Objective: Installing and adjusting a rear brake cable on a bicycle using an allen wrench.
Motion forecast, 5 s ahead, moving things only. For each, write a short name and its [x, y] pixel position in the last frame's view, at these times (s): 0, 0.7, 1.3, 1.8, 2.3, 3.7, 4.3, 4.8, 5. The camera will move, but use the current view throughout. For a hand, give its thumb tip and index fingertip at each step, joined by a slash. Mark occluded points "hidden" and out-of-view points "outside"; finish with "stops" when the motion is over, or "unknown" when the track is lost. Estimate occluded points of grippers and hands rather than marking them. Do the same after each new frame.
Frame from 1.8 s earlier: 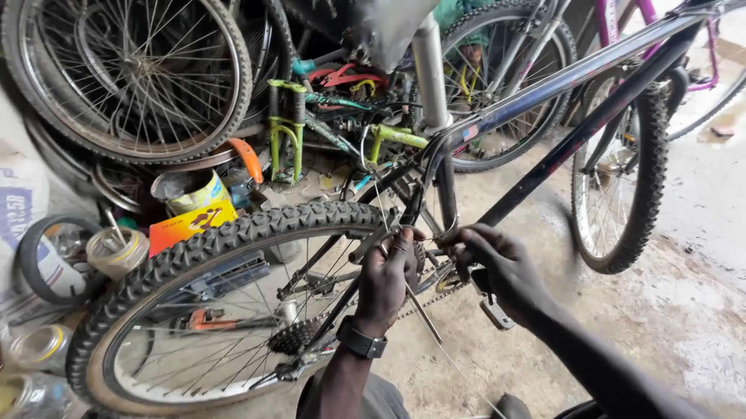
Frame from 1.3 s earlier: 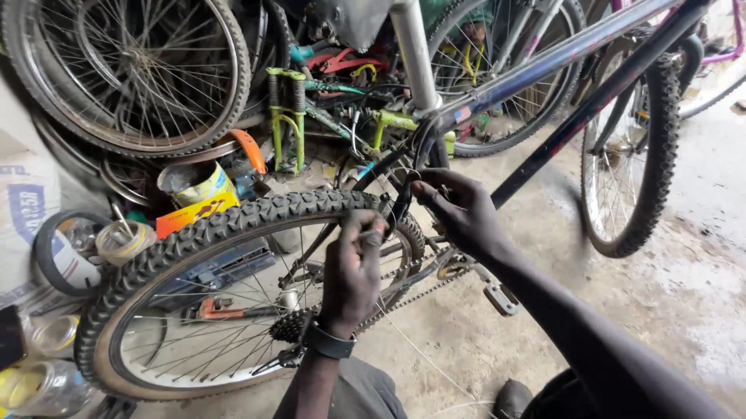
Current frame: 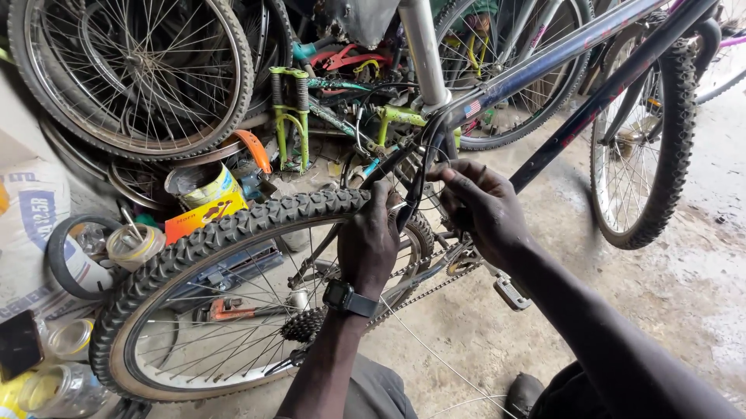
long silver allen wrench: hidden [402, 218] [395, 221] [399, 230] [394, 230] [390, 226] [401, 306] [412, 320] [416, 326]
long silver brake cable: [437, 355] [424, 351] [432, 350] [427, 354] [417, 354] [401, 346] [430, 385] [452, 404] [450, 399]
left hand: [399, 198]/[397, 191] [401, 205]/[399, 207] [394, 208]/[392, 205] [397, 211]/[398, 203] [397, 210]/[396, 207] [395, 209]/[402, 206] [394, 240]/[408, 251] [410, 273]/[417, 262] [401, 272]/[414, 256]
right hand: [447, 170]/[434, 170] [464, 203]/[458, 197] [448, 229]/[451, 248] [445, 210]/[443, 212] [441, 217]/[436, 215] [495, 165]/[499, 178] [397, 212]/[402, 211] [404, 173]/[390, 176] [416, 212]/[403, 209]

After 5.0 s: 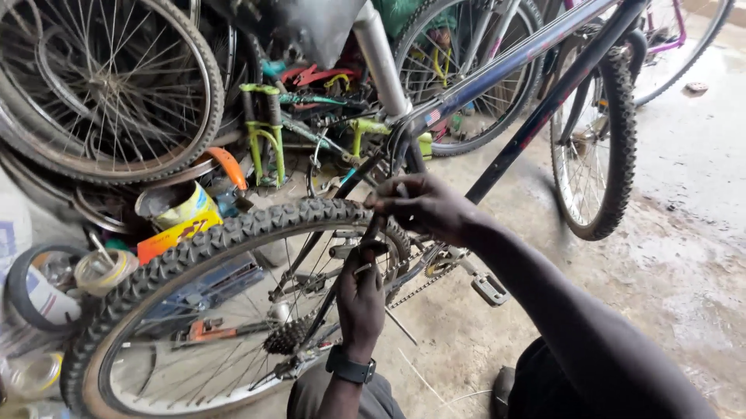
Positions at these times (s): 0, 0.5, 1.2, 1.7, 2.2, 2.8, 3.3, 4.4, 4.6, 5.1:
long silver allen wrench: [390, 314] [398, 322] [385, 316] [384, 318] [387, 316] [376, 308] [373, 308] [341, 303] [348, 307] [348, 291]
long silver brake cable: [422, 378] [411, 375] [397, 373] [406, 374] [404, 374] [415, 371] [408, 374] [413, 323] [410, 313] [486, 273]
left hand: [373, 264]/[385, 249] [378, 263]/[383, 241] [374, 253]/[388, 243] [373, 245]/[389, 250] [364, 255]/[378, 250] [344, 254]/[364, 238] [324, 240]/[354, 231] [291, 296]/[317, 281] [316, 301]/[345, 286] [316, 302]/[345, 289]
right hand: [382, 206]/[370, 204] [373, 126]/[366, 118] [379, 212]/[373, 208] [377, 159]/[364, 156] [369, 173]/[361, 164] [411, 161]/[409, 163] [383, 200]/[392, 229] [382, 291]/[376, 293] [390, 291]/[380, 290] [469, 250]/[461, 257]

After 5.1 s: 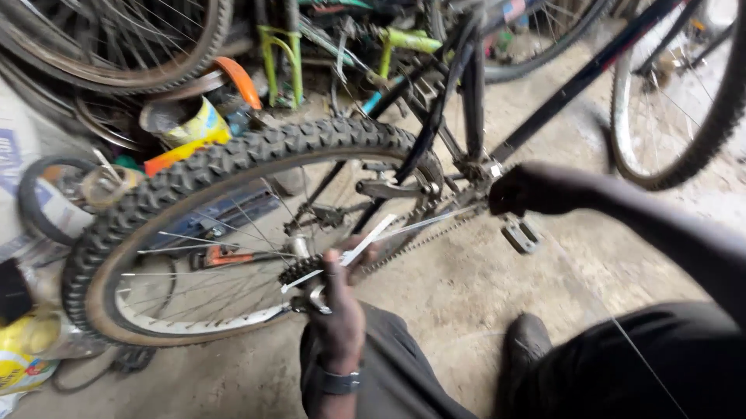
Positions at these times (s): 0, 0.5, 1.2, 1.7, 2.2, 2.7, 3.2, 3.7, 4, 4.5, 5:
long silver allen wrench: [364, 244] [343, 256] [463, 277] [433, 307] [436, 305] [427, 310] stops
short allen wrench: [317, 298] [258, 324] hidden hidden hidden [445, 316] stops
long silver brake cable: [548, 239] [559, 197] [528, 288] [454, 299] [471, 302] stops
curved metal brake noodle: [330, 62] [330, 62] [330, 62] [330, 62] [330, 62] [330, 62] [330, 62] [330, 62] [336, 51] [346, 35] [344, 26]
left hand: [328, 255]/[361, 241] [275, 276]/[305, 262] [441, 272]/[444, 283] [406, 300]/[414, 310] [413, 307]/[414, 313] [403, 309]/[410, 317] [411, 293]/[415, 298] [488, 296]/[478, 271] [372, 52]/[384, 59] [348, 20]/[355, 6] [340, 16]/[350, 6]
right hand: [502, 205]/[490, 212] [675, 194]/[656, 189] [471, 304]/[470, 305] [450, 314]/[450, 313] [455, 301]/[450, 293] [446, 302]/[445, 298] [453, 292]/[448, 292] [476, 279]/[470, 275] [519, 189]/[475, 184] [498, 103]/[478, 93] [374, 72]/[373, 81]

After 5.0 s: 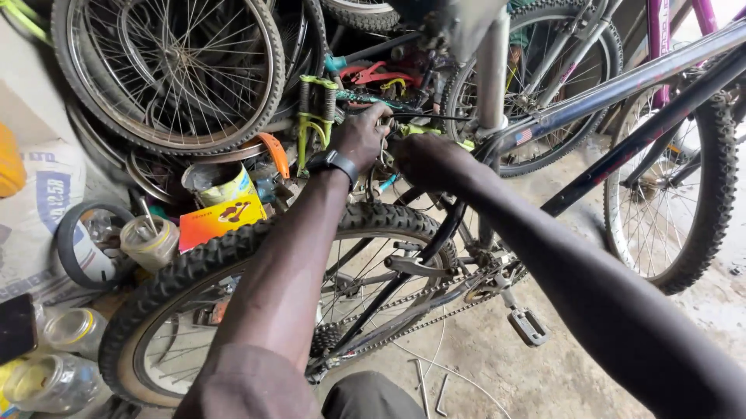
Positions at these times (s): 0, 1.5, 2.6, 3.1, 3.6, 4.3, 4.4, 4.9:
curved metal brake noodle: [384, 134] [361, 108] [388, 175] [386, 178] [395, 191] [377, 225] [375, 227] [389, 211]
brake cable with black housing: [429, 116] [450, 100] [444, 139] [438, 138] [440, 140] [433, 160] [435, 153] [437, 153]
left hand: [381, 126]/[389, 120] [366, 103]/[377, 100] [378, 189]/[389, 168] [381, 186]/[394, 169] [400, 182]/[405, 187] [374, 217]/[395, 217] [373, 215]/[391, 207] [386, 207]/[404, 196]
right hand: [405, 171]/[403, 177] [527, 117]/[519, 93] [413, 147]/[411, 162] [398, 161]/[405, 170] [413, 152]/[414, 169] [437, 153]/[414, 160] [433, 158]/[413, 157] [432, 162]/[419, 163]

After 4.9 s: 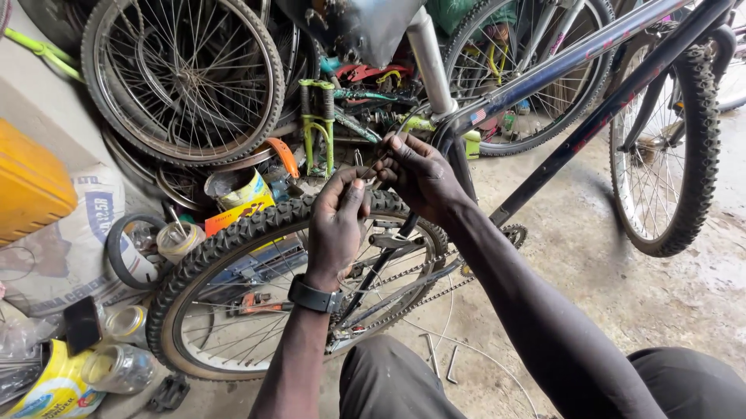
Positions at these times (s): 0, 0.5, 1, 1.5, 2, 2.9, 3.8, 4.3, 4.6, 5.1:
curved metal brake noodle: [364, 186] [365, 186] [365, 189] [354, 284] [359, 261] [362, 261] [364, 267] [357, 274] [353, 278] [346, 285]
brake cable with black housing: [399, 130] [401, 125] [401, 128] [406, 135] [394, 150] [393, 172] [394, 189] [396, 168] [396, 172] [397, 194]
left hand: [357, 182]/[373, 171] [370, 184]/[380, 167] [368, 186]/[383, 173] [361, 204]/[377, 202] [353, 247]/[375, 255] [353, 250]/[360, 235] [359, 258]/[375, 247] [344, 253]/[354, 244] [333, 270]/[346, 243] [344, 331]/[348, 303]
right hand: [397, 139]/[387, 141] [394, 136]/[387, 142] [389, 136]/[387, 148] [383, 146]/[384, 160] [370, 177]/[372, 185] [370, 282]/[357, 245] [379, 278]/[365, 263] [363, 202]/[370, 214] [361, 207]/[365, 222] [362, 287]/[355, 261]

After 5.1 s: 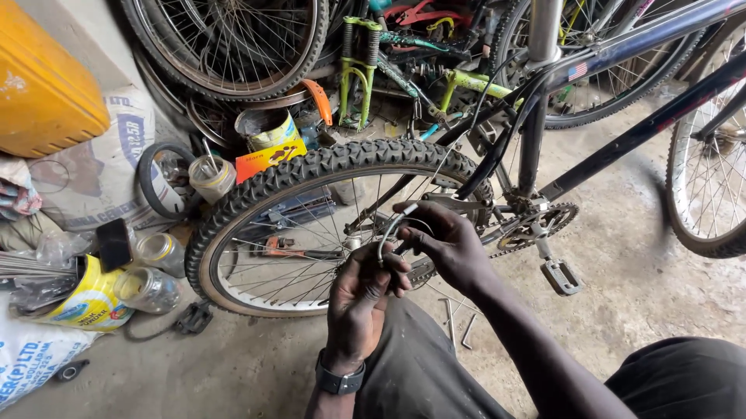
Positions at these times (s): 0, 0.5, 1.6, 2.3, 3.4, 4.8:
curved metal brake noodle: [388, 229] [397, 233] [384, 175] [380, 193] [319, 247] [364, 286]
brake cable with black housing: [460, 137] [470, 134] [477, 75] [430, 76] [422, 86] [481, 89]
left hand: [385, 274]/[391, 247] [392, 275]/[405, 269] [368, 210]/[396, 222] [376, 223]/[397, 255] [335, 274]/[323, 220] [359, 293]/[379, 305]
right hand: [402, 234]/[396, 207] [421, 227]/[406, 217] [429, 135]/[385, 152] [425, 83]/[409, 90] [402, 102]/[377, 101] [435, 114]/[431, 120]

